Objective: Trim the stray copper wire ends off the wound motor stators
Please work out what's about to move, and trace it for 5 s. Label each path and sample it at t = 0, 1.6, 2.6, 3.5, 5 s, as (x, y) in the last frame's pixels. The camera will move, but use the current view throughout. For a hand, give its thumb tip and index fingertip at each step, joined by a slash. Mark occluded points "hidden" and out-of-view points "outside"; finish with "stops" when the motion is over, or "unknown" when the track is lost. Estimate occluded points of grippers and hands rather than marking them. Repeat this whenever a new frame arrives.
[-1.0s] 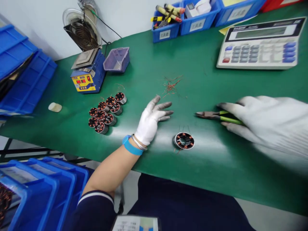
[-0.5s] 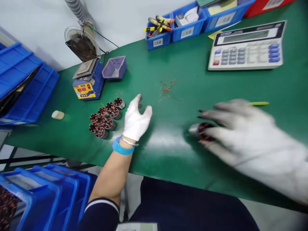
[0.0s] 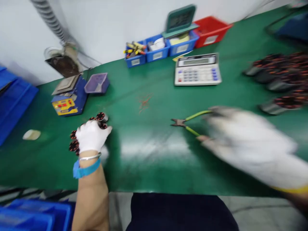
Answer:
left hand: (139, 124)/(130, 125) (192, 143)/(186, 117) (198, 142)/(183, 121) (192, 143)/(184, 129) (189, 141)/(189, 139)
right hand: (221, 137)/(218, 125) (194, 143)/(198, 135) (189, 127)/(189, 123) (195, 136)/(192, 135) (192, 133)/(200, 140)

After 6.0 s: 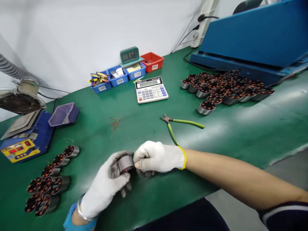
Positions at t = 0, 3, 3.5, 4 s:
green-handled cutting pliers: (175, 125) hidden (167, 174) hidden
copper-wound motor stator: (126, 164) (132, 171) (132, 171) (136, 170)
left hand: (161, 169)/(159, 154) (160, 154)/(162, 156) (161, 155)/(162, 157) (153, 169)/(149, 143)

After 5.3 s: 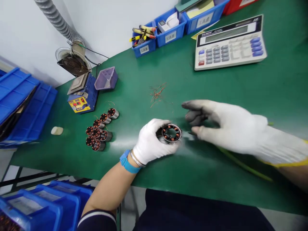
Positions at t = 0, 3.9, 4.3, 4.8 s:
copper-wound motor stator: (170, 134) (174, 142) (177, 146) (177, 146)
left hand: (206, 138)/(200, 122) (211, 143)/(196, 137) (204, 122)/(195, 127) (211, 148)/(195, 142)

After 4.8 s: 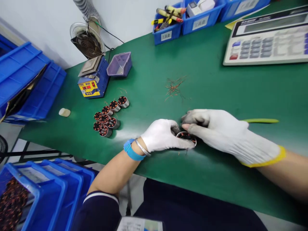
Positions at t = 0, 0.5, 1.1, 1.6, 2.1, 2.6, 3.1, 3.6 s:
green-handled cutting pliers: (250, 122) (250, 122) (250, 122) (230, 126) (214, 129) (227, 123) (216, 125) (214, 125)
left hand: (224, 145)/(205, 137) (226, 129)/(213, 130) (211, 128)/(209, 131) (216, 128)/(214, 108) (219, 127)/(218, 108) (218, 127)/(219, 108) (219, 128)/(221, 109) (218, 129)/(222, 109)
right hand: (209, 122)/(212, 127) (213, 148)/(212, 130) (263, 154)/(264, 112) unknown

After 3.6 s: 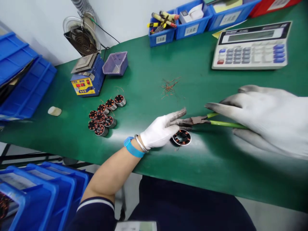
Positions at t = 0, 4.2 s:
green-handled cutting pliers: (212, 121) (250, 105)
copper-wound motor stator: (120, 101) (181, 116)
left hand: (213, 125)/(216, 107) (217, 124)/(193, 94)

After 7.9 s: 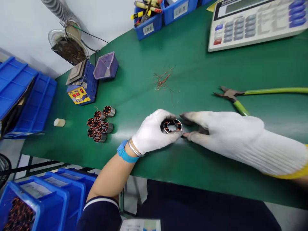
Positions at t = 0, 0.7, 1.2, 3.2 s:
copper-wound motor stator: (172, 127) (180, 131) (179, 129) (181, 133)
left hand: (208, 129)/(204, 117) (209, 129)/(211, 124) (211, 129)/(209, 127) (195, 113)/(194, 119)

